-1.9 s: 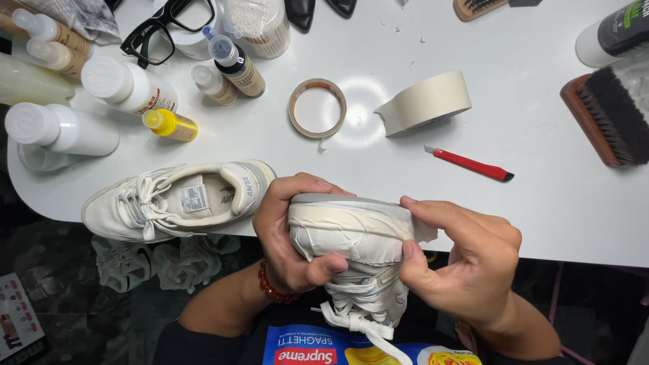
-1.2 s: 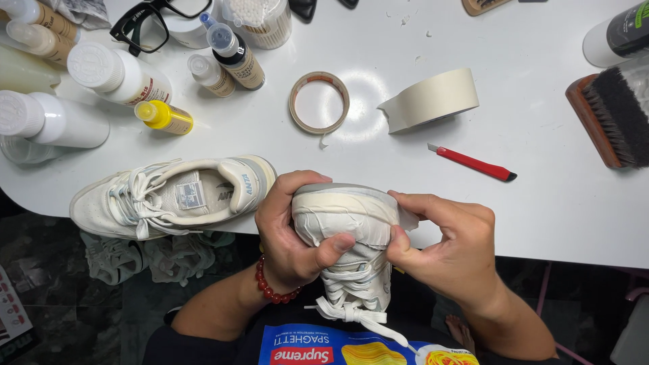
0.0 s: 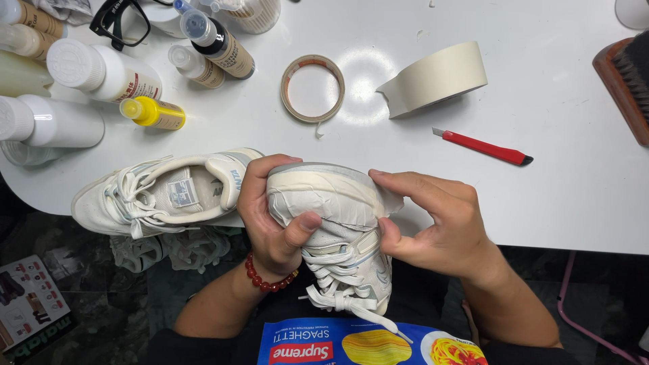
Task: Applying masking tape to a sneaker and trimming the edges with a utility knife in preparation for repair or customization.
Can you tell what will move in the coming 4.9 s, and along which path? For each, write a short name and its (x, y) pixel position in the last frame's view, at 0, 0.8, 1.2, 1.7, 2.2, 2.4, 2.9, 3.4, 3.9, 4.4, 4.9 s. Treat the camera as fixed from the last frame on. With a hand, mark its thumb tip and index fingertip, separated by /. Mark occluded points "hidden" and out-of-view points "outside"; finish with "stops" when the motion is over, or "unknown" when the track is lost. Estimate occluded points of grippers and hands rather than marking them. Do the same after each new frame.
white sneaker with taped toe: (337, 233) (335, 233) (334, 235) (331, 238) (330, 253) (331, 263) (344, 264) (369, 256) (359, 240) (347, 215) (333, 225)
red utility knife: (485, 147) (485, 147) (485, 147) (485, 147) (485, 147) (485, 147) (485, 147) (485, 147) (485, 147) (485, 147) (456, 177)
left hand: (313, 217)/(295, 164) (312, 216)/(296, 166) (311, 219)/(294, 168) (241, 210)/(290, 170) (276, 241)/(309, 173) (297, 246)/(331, 167) (357, 238)/(352, 168) (370, 193)/(378, 125) (353, 117)/(390, 93) (342, 187)/(341, 88) (315, 204)/(317, 97)
right hand: (379, 222)/(375, 174) (375, 220)/(377, 182) (370, 218)/(382, 189) (360, 289)/(352, 214) (361, 297)/(345, 210) (362, 296)/(353, 212) (373, 269)/(374, 214) (408, 193)/(412, 168) (377, 179)/(398, 106) (398, 175)/(404, 153) (458, 174)/(456, 155)

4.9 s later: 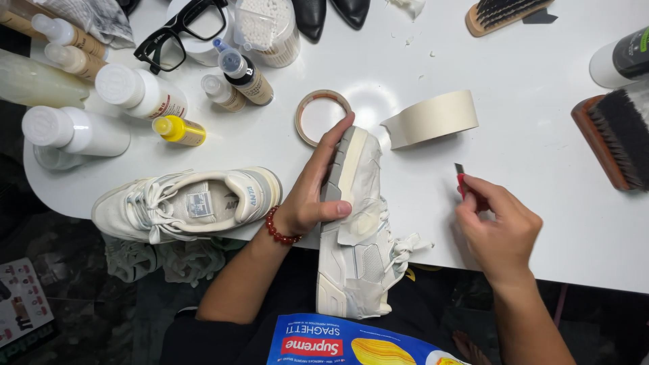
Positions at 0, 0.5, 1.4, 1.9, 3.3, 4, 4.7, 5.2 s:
white sneaker with taped toe: (357, 228) (363, 215) (352, 214) (352, 216) (357, 234) (356, 229) stops
red utility knife: (467, 195) (477, 305) (399, 246) (400, 237) (404, 250) (402, 251) (385, 271) (432, 290)
left hand: (344, 208)/(348, 117) (331, 211)/(282, 115) (331, 230)/(276, 144) (328, 223)/(275, 143) (337, 261)/(270, 178) (325, 252)/(263, 169) (320, 226)/(260, 151) (325, 232)/(263, 155)
right hand: (468, 192)/(467, 175) (451, 322)/(452, 284) (354, 237)/(376, 195) (352, 239)/(369, 191) (348, 246)/(368, 202) (355, 265)/(367, 210) (348, 262)/(354, 253) (394, 261)/(408, 245)

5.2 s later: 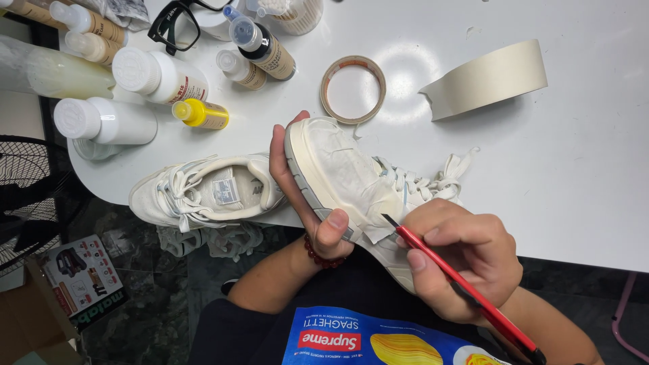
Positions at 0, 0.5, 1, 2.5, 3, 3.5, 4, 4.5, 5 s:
red utility knife: (461, 286) (463, 287) (460, 287) (450, 302) (445, 301) (444, 313) (441, 304) (438, 295) (414, 302)
left hand: (341, 214)/(275, 129) (343, 230)/(286, 136) (345, 230)/(290, 137) (340, 234)/(287, 137) (339, 233)/(287, 137) (337, 232)/(287, 135) (338, 227)/(287, 133) (341, 224)/(275, 140) (337, 222)/(263, 142)
right hand: (418, 248)/(434, 232) (412, 252)/(417, 245) (412, 254)/(415, 246) (397, 260)/(406, 255) (392, 261)/(403, 255) (392, 268)/(404, 262) (393, 260)/(405, 254) (401, 256)/(409, 248) (387, 266)/(394, 257)

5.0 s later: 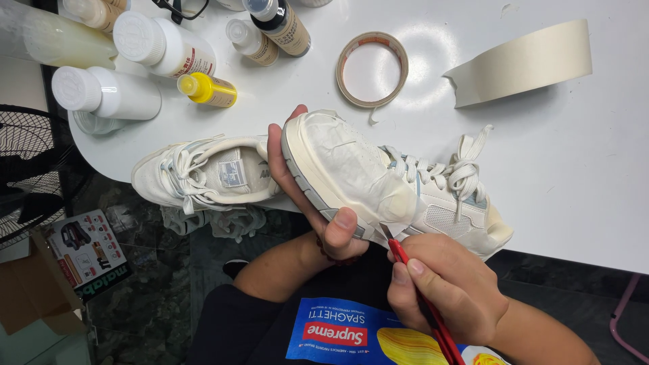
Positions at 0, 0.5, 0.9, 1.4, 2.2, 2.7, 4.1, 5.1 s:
white sneaker with taped toe: (390, 196) (389, 194) (387, 205) (366, 264) (349, 314) (352, 314) (361, 320) (353, 322)
red utility knife: (426, 302) (424, 307) (519, 306) (573, 257) (563, 293) (556, 313) (469, 327) (491, 327)
left hand: (346, 214)/(269, 126) (344, 212)/(268, 128) (343, 212)/(298, 104) (398, 169)/(470, 130) (451, 242)/(498, 263) (453, 250)/(496, 269) (445, 241)/(475, 241) (447, 244)/(483, 253)
right hand: (397, 262)/(406, 255) (395, 260)/(405, 261) (475, 276)/(498, 255) (500, 247)/(495, 223) (496, 299)/(501, 292) (478, 306)/(492, 297) (423, 290)/(456, 286) (434, 303)/(475, 288)

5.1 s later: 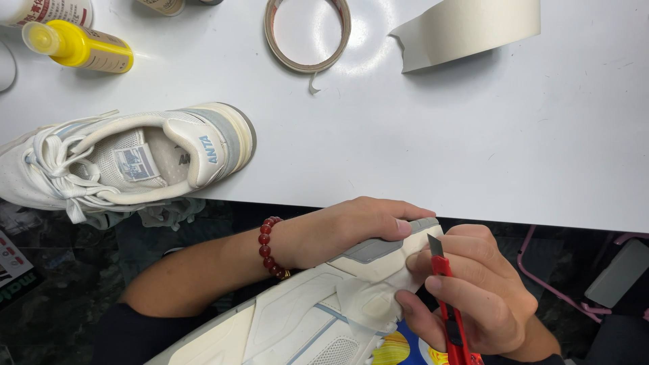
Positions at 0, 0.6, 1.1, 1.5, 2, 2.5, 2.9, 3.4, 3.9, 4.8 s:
white sneaker with taped toe: (304, 319) (300, 316) (299, 312) (297, 311) stops
red utility knife: (451, 314) (483, 316) (513, 308) (501, 295) (494, 288) (500, 282) (504, 279) (503, 283) (505, 281) (507, 268)
left hand: (402, 225)/(435, 228) (403, 224)/(438, 234) (403, 226)/(437, 243) (402, 222)/(436, 240) (401, 222)/(434, 237) (404, 223)/(439, 239) stops
right hand: (391, 291)/(436, 275) (462, 347)/(448, 287) (449, 301)/(472, 294) (453, 305)/(448, 290) (444, 301)/(437, 280) (451, 286)/(446, 278) (458, 285)/(450, 273) (456, 291)/(447, 274) (455, 286)/(448, 275) (457, 275)/(453, 269)

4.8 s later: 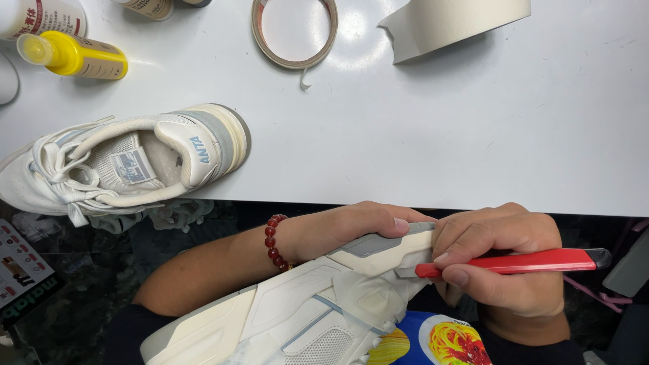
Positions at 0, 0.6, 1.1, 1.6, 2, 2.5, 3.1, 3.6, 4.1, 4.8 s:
white sneaker with taped toe: (295, 308) (294, 308) (294, 309) (292, 310) (290, 311) (289, 313) (289, 313) (288, 314) (287, 316) (299, 288)
red utility knife: (504, 265) (504, 271) (504, 270) (507, 261) (509, 257) (510, 256) (512, 257) (515, 260) (518, 254) (568, 239)
left hand: (401, 224)/(439, 237) (398, 225)/(438, 237) (397, 225)/(435, 238) (399, 229)/(439, 246) (399, 233)/(434, 255) (402, 236)/(439, 255) (403, 234)/(438, 252) (399, 235)/(435, 251) (400, 238)/(435, 253) (381, 176)/(432, 173)
right hand: (453, 273)/(449, 267) (453, 277)/(447, 268) (451, 275)/(448, 273) (462, 271)/(455, 268) (465, 270)/(454, 263) (467, 270)/(457, 264) (461, 267)/(458, 267) (463, 266)/(457, 264) (468, 261)/(461, 259) (604, 262)/(560, 177)

